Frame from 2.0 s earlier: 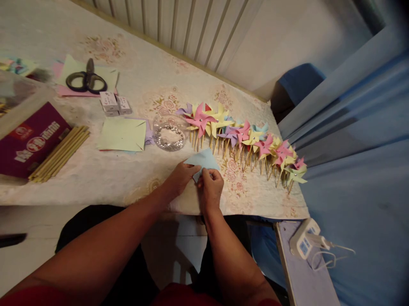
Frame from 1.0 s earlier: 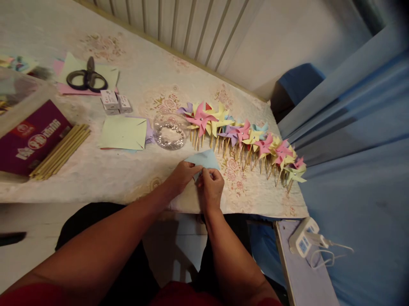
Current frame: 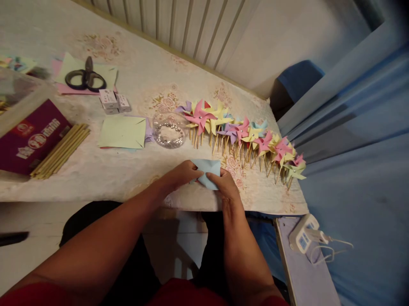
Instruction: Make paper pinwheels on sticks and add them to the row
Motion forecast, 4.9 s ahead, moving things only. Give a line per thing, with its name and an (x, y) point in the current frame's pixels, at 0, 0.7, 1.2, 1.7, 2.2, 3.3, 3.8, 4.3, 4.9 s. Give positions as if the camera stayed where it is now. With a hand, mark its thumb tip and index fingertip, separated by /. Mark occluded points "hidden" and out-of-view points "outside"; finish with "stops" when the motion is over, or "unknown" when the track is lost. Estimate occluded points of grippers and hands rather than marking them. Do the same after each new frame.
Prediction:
light blue paper pinwheel: (207, 172) (213, 167) (215, 164) (211, 164) (207, 161) stops
left hand: (203, 176)/(202, 178) (208, 165)/(206, 168) (213, 168)/(212, 168) (209, 165)/(208, 168) (206, 162)/(206, 164) stops
right hand: (206, 174)/(206, 172) (211, 168)/(212, 162) (213, 164)/(215, 160) (210, 164)/(211, 161) (217, 164)/(216, 169) (207, 165)/(206, 170) stops

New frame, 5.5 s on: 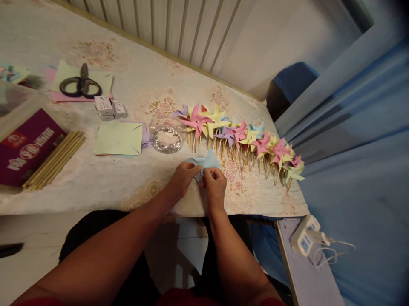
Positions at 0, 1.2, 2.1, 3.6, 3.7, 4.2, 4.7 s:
light blue paper pinwheel: (204, 164) (207, 176) (208, 175) (205, 169) (204, 167) (197, 161) (198, 162)
left hand: (205, 167)/(204, 170) (207, 178)/(209, 177) (206, 172)/(203, 176) (207, 169)/(208, 171) (206, 167)/(206, 170) (198, 160)/(196, 162) (199, 161)/(198, 165)
right hand: (205, 169)/(205, 175) (209, 176)/(208, 175) (207, 176)/(210, 176) (207, 168)/(208, 168) (210, 167)/(211, 166) (211, 173)/(208, 168) (202, 175)/(199, 171)

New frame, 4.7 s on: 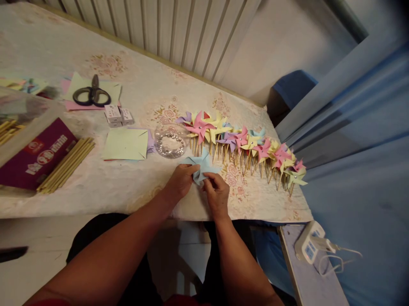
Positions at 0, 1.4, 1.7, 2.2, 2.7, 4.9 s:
light blue paper pinwheel: (201, 167) (205, 169) (205, 169) (206, 171) (210, 176) (184, 176)
left hand: (202, 166)/(201, 169) (207, 172)/(206, 175) (207, 172)/(206, 175) (207, 172)/(205, 176) (210, 179)/(211, 179) (183, 179)/(186, 177)
right hand: (205, 179)/(202, 176) (209, 172)/(208, 179) (208, 172)/(208, 179) (227, 168)/(224, 170) (210, 179)/(209, 179) (217, 163)/(217, 167)

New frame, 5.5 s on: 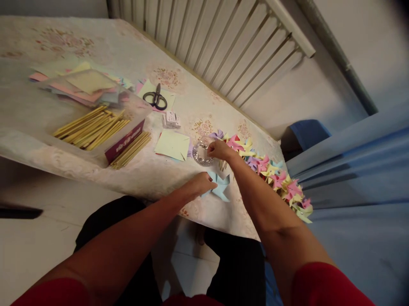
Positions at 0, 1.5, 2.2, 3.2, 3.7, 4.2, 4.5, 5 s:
light blue paper pinwheel: (218, 185) (222, 180) (225, 179) (230, 177) stops
left hand: (215, 188)/(215, 188) (221, 183)/(222, 182) (225, 181)/(224, 182) (230, 179)/(229, 180) stops
right hand: (211, 155)/(210, 156) (236, 196)/(233, 198) (233, 196)/(229, 196) (234, 197)/(230, 198) (233, 196)/(230, 198) (232, 196)/(230, 198) (233, 195)/(230, 197) (234, 193)/(230, 194)

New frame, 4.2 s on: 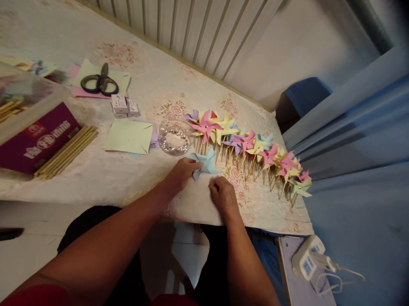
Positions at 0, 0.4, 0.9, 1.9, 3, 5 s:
right hand: (212, 185)/(211, 188) (213, 183)/(210, 186) (215, 181)/(211, 183) (213, 179)/(208, 183) (209, 186)/(205, 188) (229, 178)/(225, 180)

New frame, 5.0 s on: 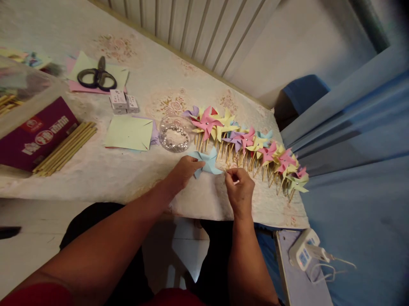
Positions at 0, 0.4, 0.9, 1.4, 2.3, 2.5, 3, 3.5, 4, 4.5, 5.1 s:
small metal pin: (225, 171) (209, 168) (208, 168) (208, 168) (208, 168) (207, 168) (208, 169) (207, 168) hidden hidden hidden
left hand: (206, 163)/(204, 166) (210, 167)/(207, 170) (211, 168)/(207, 171) (209, 168)/(202, 172) (204, 168)/(203, 171) (203, 168)/(202, 171) (204, 168)/(203, 171) (204, 168)/(200, 171) (206, 168)/(202, 173) (206, 169)/(207, 171) (209, 172)/(212, 171)
right hand: (230, 174)/(226, 176) (213, 170)/(210, 173) (212, 169)/(209, 172) (212, 169)/(210, 173) (211, 169)/(209, 175) (211, 169)/(209, 174) (211, 169)/(209, 175) (210, 169)/(210, 171) stops

